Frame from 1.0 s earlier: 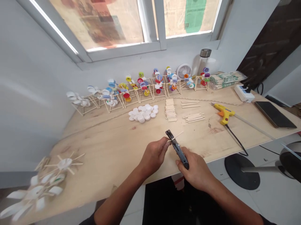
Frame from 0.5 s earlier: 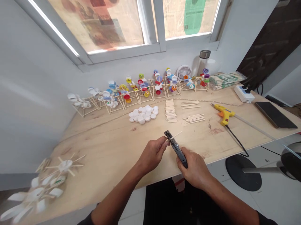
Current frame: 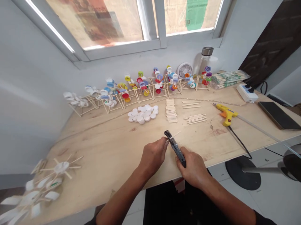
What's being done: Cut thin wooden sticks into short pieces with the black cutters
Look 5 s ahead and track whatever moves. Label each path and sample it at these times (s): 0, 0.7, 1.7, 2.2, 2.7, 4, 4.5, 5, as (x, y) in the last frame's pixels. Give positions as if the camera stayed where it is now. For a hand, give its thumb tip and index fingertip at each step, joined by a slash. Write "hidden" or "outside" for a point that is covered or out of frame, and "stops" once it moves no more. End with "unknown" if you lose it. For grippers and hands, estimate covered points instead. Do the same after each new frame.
black cutters: (175, 148) (173, 151) (180, 166) (179, 164) (179, 167) (223, 146) (222, 147) (225, 153)
thin wooden stick: (173, 136) (170, 139) (171, 143) (172, 145) hidden hidden hidden hidden
left hand: (167, 143)/(167, 145) (165, 146)/(165, 152) (178, 149)/(172, 159) (179, 149)/(177, 157) (173, 117)/(171, 120) (188, 120)/(188, 118) (191, 118)/(189, 115) (200, 167)/(197, 174)
right hand: (178, 159)/(180, 158) (177, 163)/(178, 164) (185, 175)/(186, 174) (186, 175)/(186, 173) (192, 179)/(188, 174) (216, 148)/(210, 147) (215, 150)/(209, 148) (215, 163)/(209, 154)

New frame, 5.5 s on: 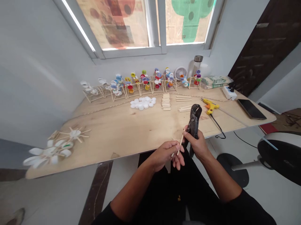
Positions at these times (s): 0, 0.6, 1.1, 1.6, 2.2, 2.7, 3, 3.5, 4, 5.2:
black cutters: (193, 125) (198, 131) (198, 135) (197, 130) (193, 123) (192, 124) (192, 124) (192, 124) (187, 140) (180, 142)
thin wooden stick: (181, 142) (183, 143) (182, 146) (181, 142) (177, 133) (177, 133) (177, 134) (178, 132) (171, 127) (176, 130)
left hand: (182, 145)/(183, 152) (182, 147)/(184, 154) (179, 149)/(182, 158) (179, 145)/(181, 150) (177, 133)/(181, 139) (176, 135)/(178, 140) (177, 135)/(180, 139) (177, 134)/(178, 139) (171, 130)/(173, 134) (173, 133)/(171, 135)
right hand: (184, 131)/(184, 130) (186, 138)/(186, 135) (184, 143)/(185, 138) (184, 138)/(186, 134) (181, 129)/(183, 126) (181, 130)/(183, 127) (181, 130)/(183, 128) (182, 129)/(184, 127) (181, 150)/(180, 145) (177, 152)/(175, 148)

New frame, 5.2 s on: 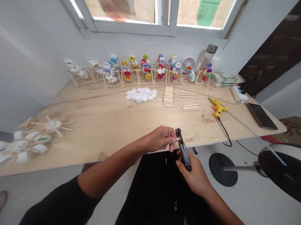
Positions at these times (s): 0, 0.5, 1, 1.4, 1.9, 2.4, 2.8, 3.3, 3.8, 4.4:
thin wooden stick: (182, 138) (181, 137) (180, 137) (179, 135) (179, 135) (179, 135) (179, 135) (178, 137) (180, 137) (176, 137)
left hand: (179, 141)/(175, 143) (176, 140)/(175, 142) (175, 139)/(174, 141) (174, 138)/(173, 138) (175, 139)/(174, 139) (172, 138)/(172, 142) (171, 138)/(173, 141) (169, 142)/(172, 143) (169, 140)/(173, 140) (168, 139)/(169, 141)
right hand: (179, 162)/(178, 156) (178, 161)/(177, 157) (176, 159)/(177, 160) (176, 156)/(176, 158) (175, 157)/(174, 158) (175, 157)/(174, 158) (175, 156)/(175, 158) (175, 159)/(174, 162) stops

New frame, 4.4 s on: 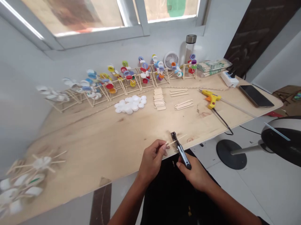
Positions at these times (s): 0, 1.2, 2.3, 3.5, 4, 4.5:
black cutters: (181, 151) (181, 152) (182, 155) (183, 158) (182, 155) (181, 154)
thin wooden stick: (174, 142) (178, 140) (182, 145) (183, 146) (181, 142) (178, 140)
left hand: (167, 146)/(168, 148) (169, 145)/(171, 144) (171, 150)/(172, 155) (173, 150)/(172, 158) (172, 147)/(172, 146) (171, 146)/(170, 148)
right hand: (179, 163)/(180, 166) (178, 168)/(178, 169) (185, 163)/(182, 153) (183, 167)/(183, 163) (181, 165)/(182, 168) (179, 164)/(181, 168)

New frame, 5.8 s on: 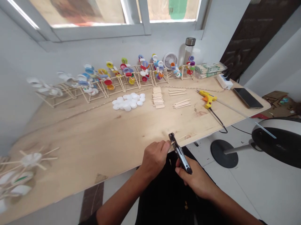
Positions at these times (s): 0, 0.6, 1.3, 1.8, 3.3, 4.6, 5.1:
left hand: (167, 147)/(169, 147) (170, 146)/(173, 148) (169, 143)/(170, 144) (168, 145)/(169, 146) (172, 141)/(175, 148) (168, 145)/(171, 145) (173, 146)/(174, 152)
right hand: (178, 170)/(178, 169) (181, 163)/(182, 162) (178, 161)/(180, 164) (177, 161)/(178, 160) (180, 163)/(183, 163) (179, 163)/(180, 164) (181, 165)/(182, 164)

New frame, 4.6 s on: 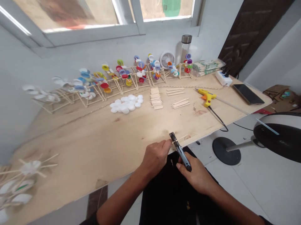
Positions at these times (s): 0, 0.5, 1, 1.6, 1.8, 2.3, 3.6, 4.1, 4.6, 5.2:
left hand: (168, 147)/(171, 146) (172, 148)/(173, 154) (170, 145)/(173, 149) (168, 143)/(171, 145) (170, 142)/(173, 146) (170, 141)/(171, 147) (168, 142)/(168, 144) (167, 142)/(168, 146) (167, 143)/(169, 143) (168, 145)/(172, 143)
right hand: (180, 165)/(181, 166) (182, 167)/(182, 165) (180, 162)/(182, 165) (178, 160)/(178, 158) (179, 161)/(179, 159) (178, 159)/(179, 161) (177, 161)/(180, 166) (177, 159)/(179, 166) (177, 161)/(182, 168) (181, 171)/(180, 165)

